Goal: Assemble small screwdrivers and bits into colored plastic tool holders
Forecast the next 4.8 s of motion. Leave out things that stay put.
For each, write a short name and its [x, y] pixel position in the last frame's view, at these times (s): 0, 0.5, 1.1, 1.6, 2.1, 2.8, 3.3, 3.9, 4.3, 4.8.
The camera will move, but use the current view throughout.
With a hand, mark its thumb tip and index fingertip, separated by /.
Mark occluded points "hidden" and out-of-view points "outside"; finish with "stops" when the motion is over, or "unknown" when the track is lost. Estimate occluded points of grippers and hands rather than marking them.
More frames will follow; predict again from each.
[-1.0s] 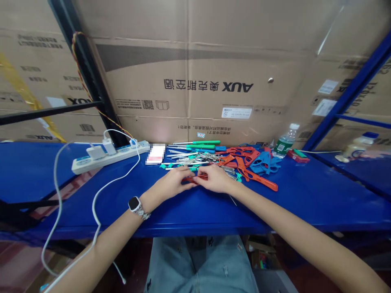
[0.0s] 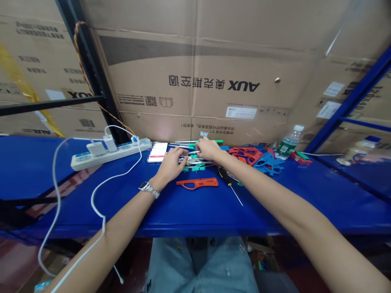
silver metal tube with wired end: [186, 150] [190, 133] [191, 126] [186, 135] stops
left hand: [187, 155]/[189, 154] [188, 144]/[186, 142] [197, 124]/[197, 129] [192, 132]/[193, 134] stops
right hand: [198, 152]/[197, 152] [202, 142]/[202, 141] [209, 151]/[209, 148] [213, 148]/[208, 146] [210, 152]/[206, 141] [210, 151]/[205, 147] [209, 157]/[207, 154] [210, 160]/[207, 157] [204, 150]/[210, 159] [205, 151]/[207, 154]

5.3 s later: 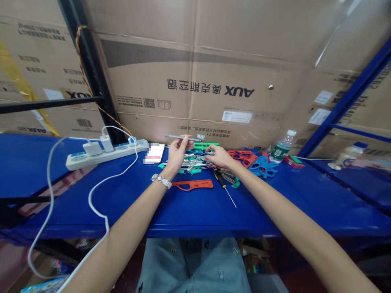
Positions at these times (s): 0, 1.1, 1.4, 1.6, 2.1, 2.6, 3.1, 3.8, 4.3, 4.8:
silver metal tube with wired end: [181, 138] [177, 134] [176, 133] [178, 132] [163, 160] [158, 168] [158, 167] [164, 173] [159, 182] [153, 184]
left hand: [189, 136]/[191, 137] [183, 131]/[185, 133] [181, 130]/[184, 132] [183, 129]/[186, 131] [167, 157]/[169, 160] [163, 166]/[170, 165] [161, 165]/[166, 164] [167, 171]/[168, 179] [169, 180]/[164, 190] [199, 180]/[194, 177]
right hand: [204, 156]/[206, 154] [210, 157]/[207, 153] [202, 158]/[204, 144] [193, 155]/[199, 139] [201, 174]/[205, 169] [201, 176]/[199, 173] [202, 171]/[199, 166] [201, 174]/[199, 176] [200, 180]/[198, 178] [202, 178]/[199, 175]

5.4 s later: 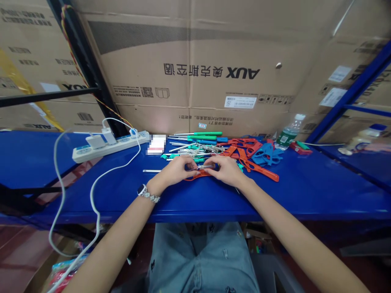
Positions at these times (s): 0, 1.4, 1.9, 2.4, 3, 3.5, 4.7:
left hand: [199, 172]/[196, 171] [195, 178]/[195, 171] [195, 178]/[193, 171] [195, 178]/[192, 169] [185, 170]/[191, 164] [190, 167]/[191, 167] [186, 165]/[183, 170]
right hand: [206, 169]/[204, 166] [202, 166]/[199, 168] [203, 169]/[197, 170] [204, 170]/[196, 171] [202, 162]/[199, 160] [199, 156]/[201, 157] [197, 175]/[195, 174]

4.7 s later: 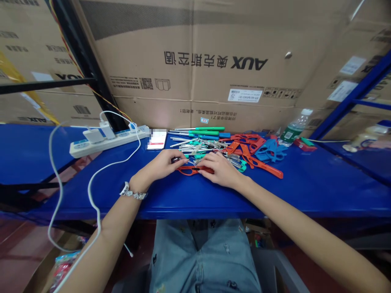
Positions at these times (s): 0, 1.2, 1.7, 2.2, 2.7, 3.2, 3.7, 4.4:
left hand: [188, 161]/[185, 166] [195, 169]/[200, 168] [197, 168]/[197, 167] [196, 169]/[196, 169] [198, 173]/[198, 173] stops
right hand: [199, 171]/[197, 170] [202, 169]/[198, 172] [203, 169]/[197, 173] [204, 170]/[197, 172] [205, 177]/[197, 172] [206, 161]/[199, 161] [207, 164]/[205, 165] [206, 169]/[201, 167]

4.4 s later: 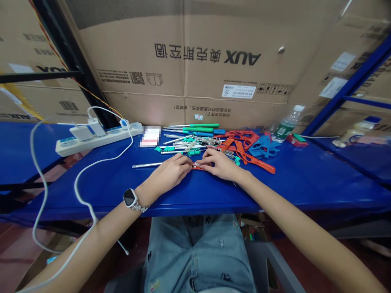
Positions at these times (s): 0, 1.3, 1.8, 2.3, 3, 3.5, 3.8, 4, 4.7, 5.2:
left hand: [191, 169]/[192, 172] [196, 164]/[198, 165] [195, 167]/[195, 155] [192, 167]/[191, 162] [192, 167]/[189, 164] [193, 165]/[189, 162] [195, 165]/[191, 162] [194, 165]/[191, 162] [193, 166]/[194, 166] [193, 167]/[197, 164]
right hand: [200, 166]/[195, 165] [207, 165]/[201, 162] [206, 166]/[200, 163] [205, 164]/[200, 162] [206, 160]/[201, 153] [205, 166]/[204, 160] [201, 166]/[205, 157] [194, 168]/[194, 156] stops

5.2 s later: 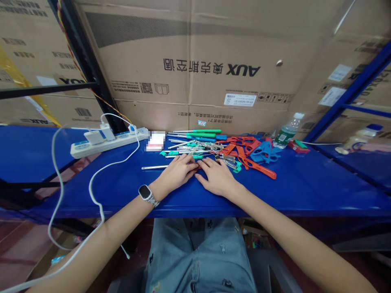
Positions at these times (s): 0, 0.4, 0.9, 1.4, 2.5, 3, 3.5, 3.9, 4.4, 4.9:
left hand: [196, 170]/[200, 168] [190, 171]/[191, 161] [181, 166]/[187, 165] [179, 166]/[184, 167] [184, 163]/[185, 167] [186, 163]/[183, 168] [185, 163]/[182, 168] [185, 163]/[184, 169] [181, 165]/[186, 165] [180, 166]/[183, 167]

